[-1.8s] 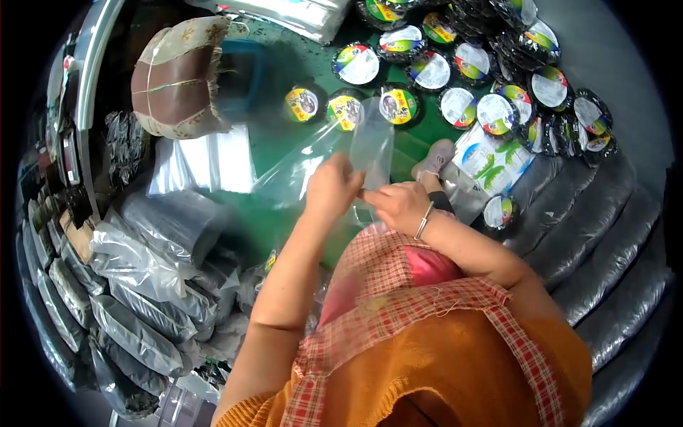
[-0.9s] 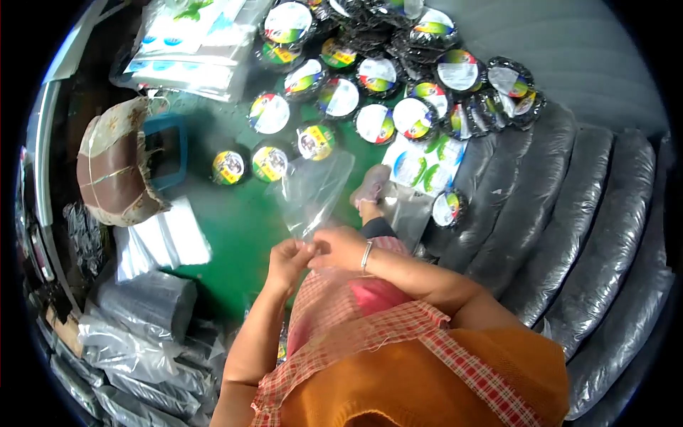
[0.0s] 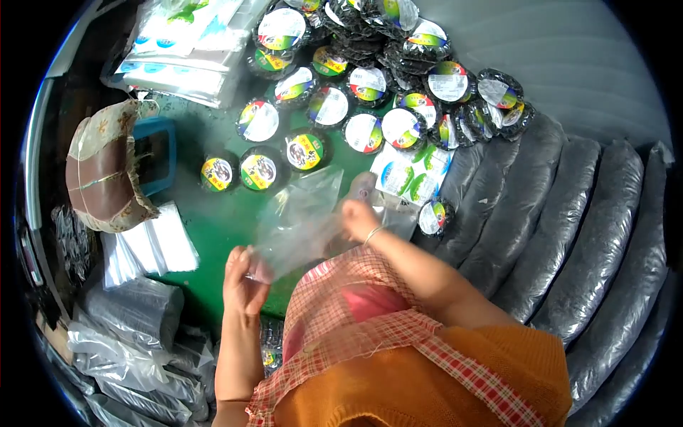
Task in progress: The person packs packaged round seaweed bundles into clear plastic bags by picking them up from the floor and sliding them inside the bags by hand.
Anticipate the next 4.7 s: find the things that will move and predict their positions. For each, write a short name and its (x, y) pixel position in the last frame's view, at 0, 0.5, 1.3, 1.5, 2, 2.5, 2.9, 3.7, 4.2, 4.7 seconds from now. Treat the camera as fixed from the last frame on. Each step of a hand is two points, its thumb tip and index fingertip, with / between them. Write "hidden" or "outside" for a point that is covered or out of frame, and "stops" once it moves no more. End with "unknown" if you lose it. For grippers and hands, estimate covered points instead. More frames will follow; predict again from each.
clear plastic bag: (299, 224) (306, 185) (323, 124) (335, 123) (346, 134) (346, 133) (327, 194) (300, 273) (298, 268) (332, 198)
stack of white-label seaweed bundles: (391, 13) (391, 13) (434, 23) (410, 35) (357, 57) (377, 132) (320, 207) (318, 228) (315, 217) (326, 169)
left hand: (247, 254)/(242, 265) (208, 209)/(215, 199) (328, 146)/(314, 143) (331, 143)/(318, 134) (334, 152)/(323, 148) (375, 168)/(380, 173) (373, 212)/(379, 210) (331, 338)/(361, 331) (309, 355)/(350, 359) (290, 218)/(301, 220)
right hand: (340, 220)/(342, 219) (368, 110)/(356, 103) (451, 29)/(450, 28) (428, 40)/(430, 48) (387, 61)/(400, 60) (398, 154)/(394, 158) (349, 206)/(352, 203) (324, 207)/(326, 202) (300, 232)/(298, 223) (412, 130)/(424, 127)

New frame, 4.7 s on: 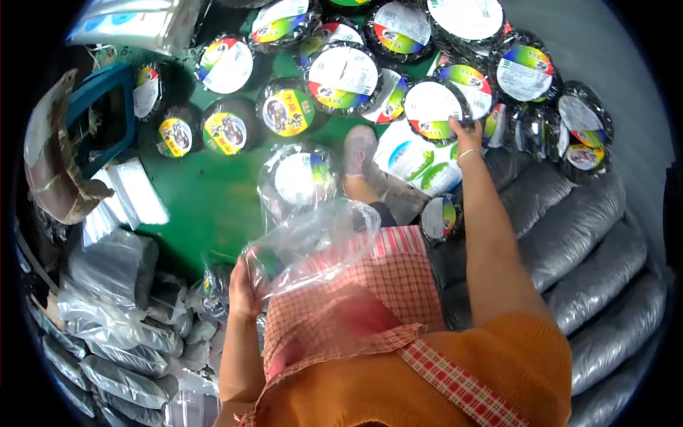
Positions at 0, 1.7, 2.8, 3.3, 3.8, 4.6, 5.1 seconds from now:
clear plastic bag: (304, 219) (263, 241) (265, 254) (210, 281) (220, 270) (270, 237) (226, 287)
stack of white-label seaweed bundles: (435, 110) (267, 221) (265, 212) hidden hidden hidden hidden
stack of white-label seaweed bundles: hidden hidden (373, 253) (214, 292) (232, 288) (277, 251) (216, 265)
round seaweed bundle with yellow-green label: (287, 111) (287, 111) (287, 111) (287, 111) (287, 111) (292, 126) (211, 76)
left hand: (238, 254)/(256, 249) (235, 313)/(255, 300) (269, 341)/(281, 308) (172, 309)/(182, 287) (201, 332)/(213, 314) (272, 338)/(282, 334) (221, 371)/(234, 362)
right hand: (453, 119)/(469, 117) (285, 234)/(290, 222) (442, 169)/(429, 174) (264, 309)/(282, 296) (274, 244)/(272, 236) (259, 115)/(263, 88) (203, 78)/(226, 69)

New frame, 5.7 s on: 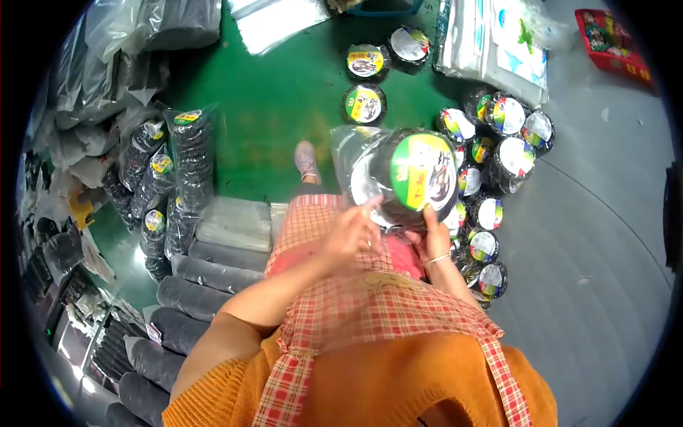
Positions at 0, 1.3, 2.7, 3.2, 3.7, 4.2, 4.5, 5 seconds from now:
clear plastic bag: (365, 176) (326, 190) (218, 173) (141, 232) (119, 219) (138, 184) (111, 240) hidden
round seaweed bundle with yellow-green label: (418, 176) (308, 207) (205, 245) (110, 301) (95, 281) hidden hidden hidden
left hand: (356, 201)/(372, 196) (308, 215)/(317, 221) (221, 292)/(232, 292) (117, 359)/(113, 358) (98, 319)/(85, 308) (82, 242)/(88, 245) (156, 299)/(160, 299) (253, 48)/(251, 44)
right hand: (426, 209)/(421, 211) (351, 251)/(347, 239) (256, 309)/(255, 268) (99, 320)/(93, 306) (94, 323)/(81, 288) (68, 245)/(62, 228) (243, 67)/(247, 61) (302, 27)/(302, 26)

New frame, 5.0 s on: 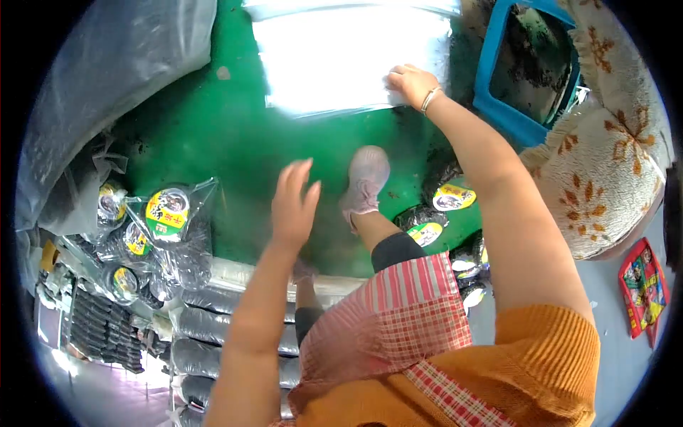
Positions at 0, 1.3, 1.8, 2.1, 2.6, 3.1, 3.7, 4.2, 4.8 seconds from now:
clear plastic bag: (357, 64) (454, 397) (450, 362) (531, 340) (480, 309) (498, 317) (503, 350) (474, 386) (449, 341)
stack of white-label seaweed bundles: hidden (516, 293) (516, 293) (516, 293) (515, 289) (529, 266) (482, 336) (431, 325) (456, 325)
left hand: (317, 187)/(308, 164) (428, 419)/(422, 423) (450, 358)/(449, 361) (563, 365)/(563, 359) (470, 329)/(463, 324) (488, 333)/(489, 326) (501, 359)/(496, 349) (464, 409)/(458, 410) (455, 351)/(449, 347)
right hand: (396, 91)/(396, 86) (420, 396)/(423, 394) (439, 374)/(438, 373) (486, 339)/(482, 331) (509, 297)/(506, 292) (521, 277)/(517, 272) (471, 348)/(469, 343) (442, 319)/(440, 316) (453, 342)/(452, 335)

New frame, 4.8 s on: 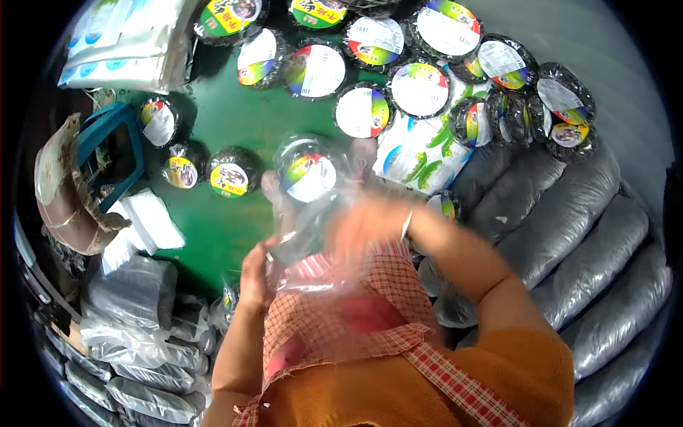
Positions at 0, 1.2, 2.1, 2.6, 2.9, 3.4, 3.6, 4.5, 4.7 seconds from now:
clear plastic bag: (312, 219) (300, 203) (293, 188) (310, 187) (308, 223) (325, 256) (337, 250) (387, 215) (403, 225)
stack of white-label seaweed bundles: (418, 90) (330, 210) (286, 196) (306, 186) (312, 197) hidden hidden hidden hidden
stack of white-label seaweed bundles: (315, 70) (315, 70) (290, 77) (357, 101) (380, 258) (337, 270) (335, 264) (386, 223) (402, 225)
left hand: (264, 251)/(279, 243) (241, 242)/(259, 224) (277, 267)/(291, 279) (284, 291)/(303, 276) (286, 319)/(297, 288) (320, 346)/(316, 346) (318, 335)/(323, 330) (369, 284)/(360, 283) (364, 302)/(361, 287)
right hand: (351, 195)/(343, 187) (351, 233)/(352, 222) (314, 75)/(324, 80) (378, 114)/(381, 118) (431, 210)/(420, 214) (369, 256)/(374, 253) (380, 240)/(377, 240) (438, 217)/(449, 219) (455, 222)/(452, 221)

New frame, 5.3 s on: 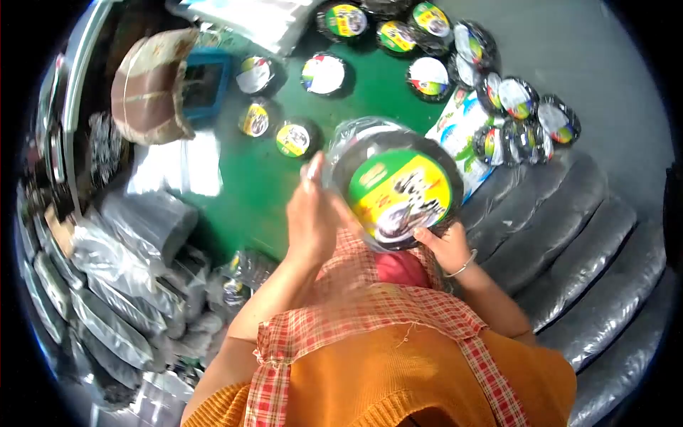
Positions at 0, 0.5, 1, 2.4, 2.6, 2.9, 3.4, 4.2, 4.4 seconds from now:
clear plastic bag: (363, 160) (305, 221) (257, 238) (254, 239) (247, 253) (199, 287) (208, 358) (195, 405) (199, 408)
round seaweed bundle with white and yellow-green labels: (397, 192) (338, 243) (279, 259) (265, 238) (250, 243) (215, 294) (209, 347) hidden hidden
left hand: (307, 179)/(320, 157) (313, 281)/(334, 270) (230, 280)/(250, 289) (251, 265)/(279, 257) (258, 286)/(284, 279) (240, 264)/(249, 255) (227, 343)/(233, 344) (194, 406)/(188, 408) (197, 409)/(186, 404)
right hand: (417, 230)/(417, 218) (359, 240)/(342, 197) (295, 239)/(299, 211) (265, 242)/(285, 255) (247, 282)/(267, 267) (219, 372)/(209, 364) (228, 369)/(240, 358) (191, 404)/(177, 395) (204, 416)/(186, 405)

